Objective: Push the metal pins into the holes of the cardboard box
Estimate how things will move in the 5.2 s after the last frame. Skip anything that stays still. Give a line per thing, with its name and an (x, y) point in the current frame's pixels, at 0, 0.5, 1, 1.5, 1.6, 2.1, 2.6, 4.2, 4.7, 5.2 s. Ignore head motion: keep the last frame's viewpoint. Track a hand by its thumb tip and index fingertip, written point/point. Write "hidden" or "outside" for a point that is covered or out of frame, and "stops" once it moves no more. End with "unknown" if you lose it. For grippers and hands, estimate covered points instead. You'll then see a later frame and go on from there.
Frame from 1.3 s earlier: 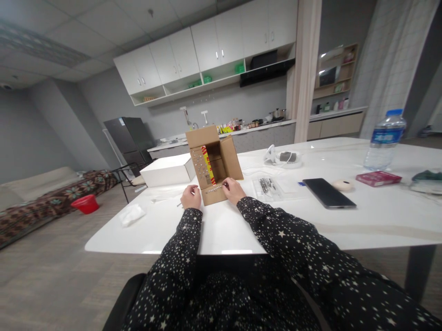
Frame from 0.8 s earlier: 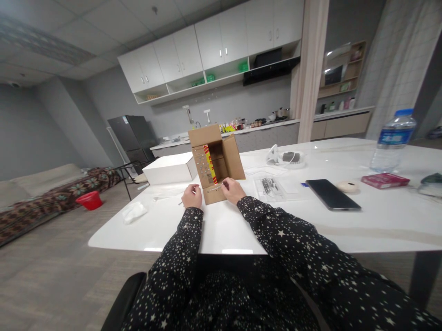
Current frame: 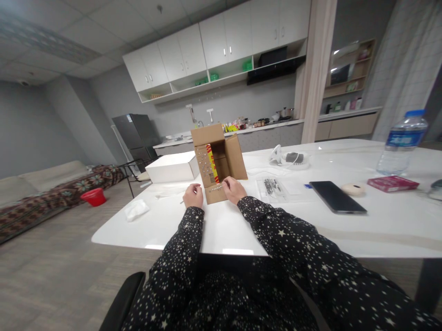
left hand: (198, 188)/(200, 186) (198, 188)/(200, 186) (198, 188)/(200, 186) (198, 188)/(201, 186) (198, 188)/(200, 186) (198, 188)/(200, 186) (198, 189)/(201, 186) (164, 218)/(164, 217) unknown
right hand: (224, 182)/(223, 184) (226, 183)/(223, 183) (226, 184)/(225, 183) (228, 185)/(227, 183) (228, 185)/(227, 184) (228, 185)/(227, 185) (228, 185)/(227, 185) (218, 196)/(216, 197) (220, 192)/(218, 193) (220, 193)/(218, 192)

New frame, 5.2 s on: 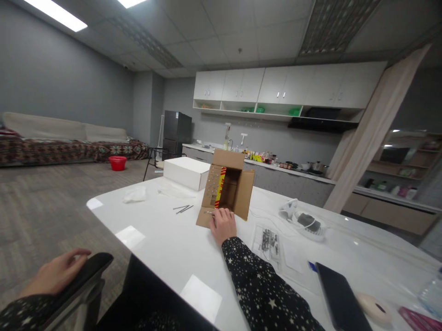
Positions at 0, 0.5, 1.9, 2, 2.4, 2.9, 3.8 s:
right hand: (214, 218)/(213, 217) (215, 218)/(215, 213) (219, 221)/(219, 214) (219, 223)/(219, 216) (228, 250)/(227, 245) (237, 255)/(237, 256) (236, 260)/(235, 255)

